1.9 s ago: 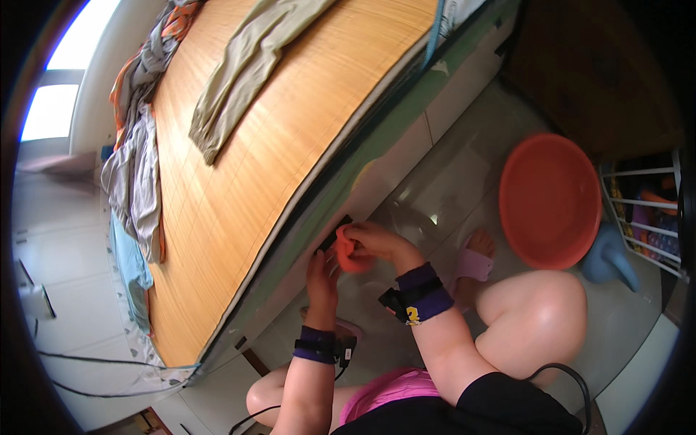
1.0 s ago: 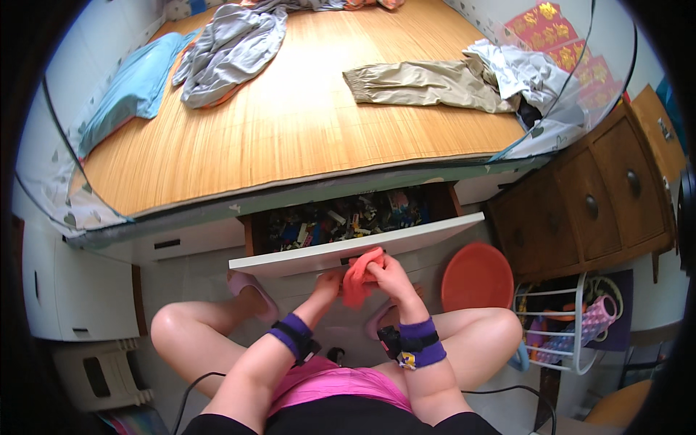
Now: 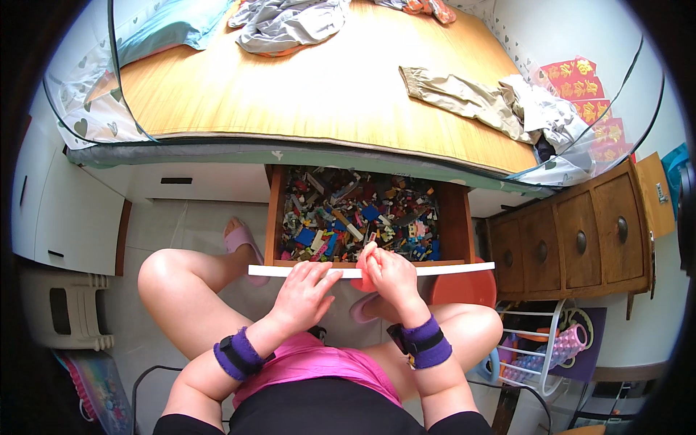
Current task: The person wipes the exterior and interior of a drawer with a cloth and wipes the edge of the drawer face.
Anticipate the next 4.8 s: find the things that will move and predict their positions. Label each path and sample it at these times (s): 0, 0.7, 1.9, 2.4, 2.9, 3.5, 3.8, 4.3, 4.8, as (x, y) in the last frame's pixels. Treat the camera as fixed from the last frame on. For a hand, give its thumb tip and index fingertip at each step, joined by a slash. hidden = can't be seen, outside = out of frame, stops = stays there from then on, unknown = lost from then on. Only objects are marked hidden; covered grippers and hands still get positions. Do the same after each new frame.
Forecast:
coral-red cleaning cloth: (365, 278) (366, 282) (370, 268) (324, 277) (363, 269) (292, 269) (306, 269) (388, 267) (399, 280)
left hand: (328, 297)/(337, 272) (322, 310)/(337, 284) (378, 289)/(373, 282) (330, 301)/(326, 283) (363, 291)/(363, 281) (290, 289)/(298, 280) (307, 288)/(310, 278) (391, 285)/(386, 281) (401, 282)/(396, 274)
right hand: (370, 264)/(374, 267) (366, 272)/(372, 275) (385, 290)/(388, 287) (378, 298)/(387, 282) (369, 294)/(373, 275) (321, 299)/(325, 274) (322, 301)/(326, 274) (404, 295)/(407, 270) (396, 303)/(403, 299)

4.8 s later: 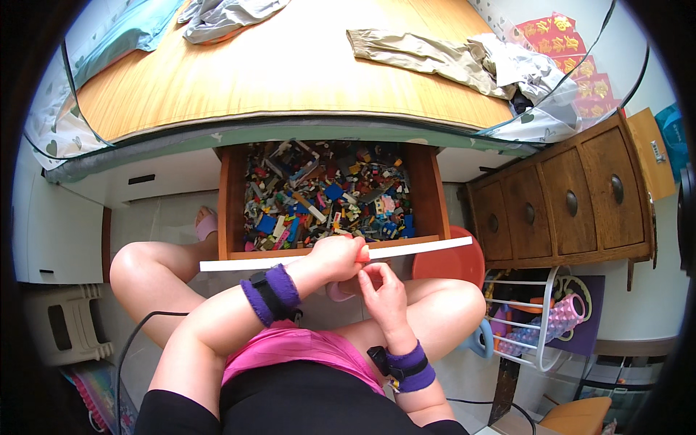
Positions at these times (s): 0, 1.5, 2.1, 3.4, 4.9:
coral-red cleaning cloth: (362, 254) (377, 252) (285, 255) (407, 248) (241, 266)
left hand: (364, 257)/(359, 248) (372, 253)/(359, 246) (283, 254)/(268, 255) (392, 261)/(383, 241) (237, 288)/(223, 269)
right hand: (361, 280)/(369, 275) (392, 254)/(390, 239) (295, 264)/(299, 254) (408, 272)/(416, 249) (265, 291)/(255, 261)

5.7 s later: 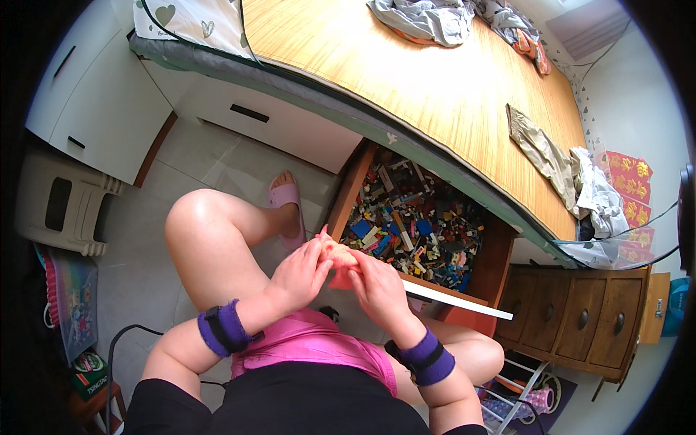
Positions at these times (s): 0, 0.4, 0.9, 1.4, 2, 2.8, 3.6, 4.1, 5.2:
coral-red cleaning cloth: (339, 262) (348, 236) (344, 225) (349, 214) (371, 172) (358, 197) (364, 192) (370, 175) (340, 222)
left hand: (330, 264)/(324, 253) (343, 225)/(333, 217) (342, 221)/(332, 213) (353, 223)/(353, 228) (375, 150)/(371, 157) (358, 207)/(361, 216) (363, 197)/(365, 202) (374, 158)/(374, 157) (341, 230)/(340, 241)
right hand: (353, 277)/(354, 261) (360, 242)/(359, 229) (353, 240)/(352, 237) (351, 230)/(348, 235) (375, 155)/(372, 150) (357, 184)/(349, 200) (360, 182)/(355, 196) (371, 155)/(368, 156) (336, 222)/(335, 222)

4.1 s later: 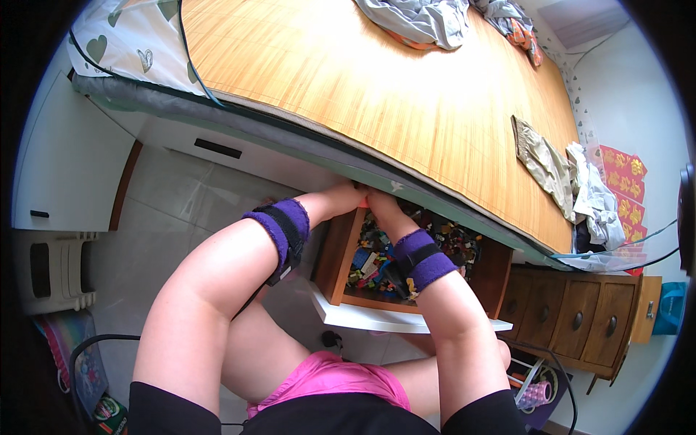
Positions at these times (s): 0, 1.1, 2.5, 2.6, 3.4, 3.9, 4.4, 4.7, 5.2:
coral-red cleaning cloth: (364, 200) (337, 259) (412, 287) (414, 290) (466, 294) (482, 308) (515, 310) (510, 291) (490, 286)
left hand: (368, 184)/(367, 179) (341, 271)/(339, 278) (407, 299)/(388, 293) (411, 299)/(391, 294) (464, 312)/(451, 313) (486, 323)/(476, 321) (514, 307)/(507, 307) (498, 293)/(490, 291) (492, 290)/(482, 287)
right hand: (364, 178)/(360, 176) (333, 262)/(331, 257) (416, 303)/(405, 301) (419, 303)/(409, 303) (461, 310)/(454, 310) (480, 317)/(476, 319) (531, 299)/(524, 302) (521, 293)/(522, 289) (495, 300)/(489, 295)

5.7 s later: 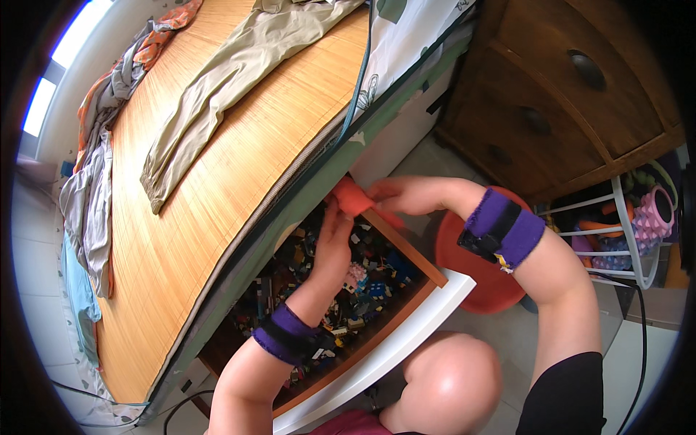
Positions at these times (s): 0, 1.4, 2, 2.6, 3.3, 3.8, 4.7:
coral-red cleaning cloth: (355, 199) (385, 229) (342, 195) (373, 224) (415, 262) (419, 266) (432, 273)
left hand: (347, 214)/(340, 199) (399, 267)/(380, 234) (329, 197)/(327, 186) (384, 235)/(383, 222) (424, 278)/(424, 269) (430, 278)/(428, 280) (440, 296)/(443, 287)
right hand: (379, 215)/(372, 215) (407, 243)/(393, 224) (352, 208)/(334, 187) (400, 237)/(382, 223) (433, 258)/(426, 263) (424, 261)/(418, 270) (449, 270)/(445, 265)

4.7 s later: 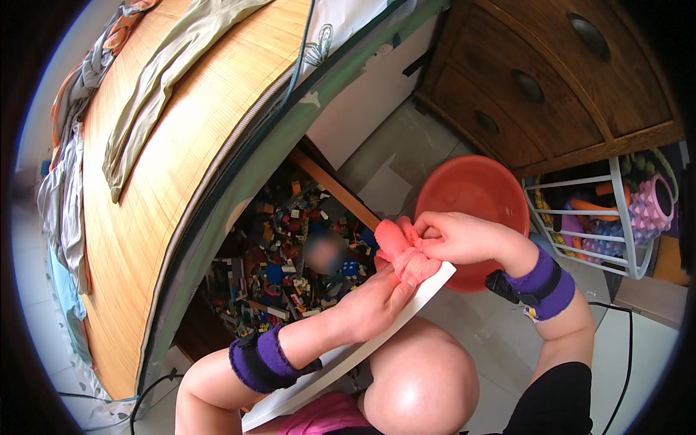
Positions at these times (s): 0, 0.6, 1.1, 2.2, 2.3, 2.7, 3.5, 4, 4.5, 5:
coral-red cleaning cloth: (406, 252) (387, 261) (344, 301) (266, 374) (264, 375) (266, 373) (288, 370) (256, 406) (283, 392) (341, 342)
left hand: (414, 279)/(418, 268) (389, 261)/(392, 265) (348, 304)/(355, 309) (274, 368)/(277, 369) (272, 370)/(277, 370) (274, 358)/(291, 364) (301, 387)/(297, 379) (270, 417)/(246, 406) (309, 402)/(274, 387) (354, 363)/(332, 341)
right hand: (425, 250)/(421, 242) (393, 291)/(405, 291) (351, 336)/(359, 333) (269, 395)/(280, 385) (268, 396)/(279, 387) (274, 391)/(278, 382) (309, 384)/(300, 376) (279, 408)/(264, 403) (301, 399)/(283, 394) (355, 355)/(336, 345)

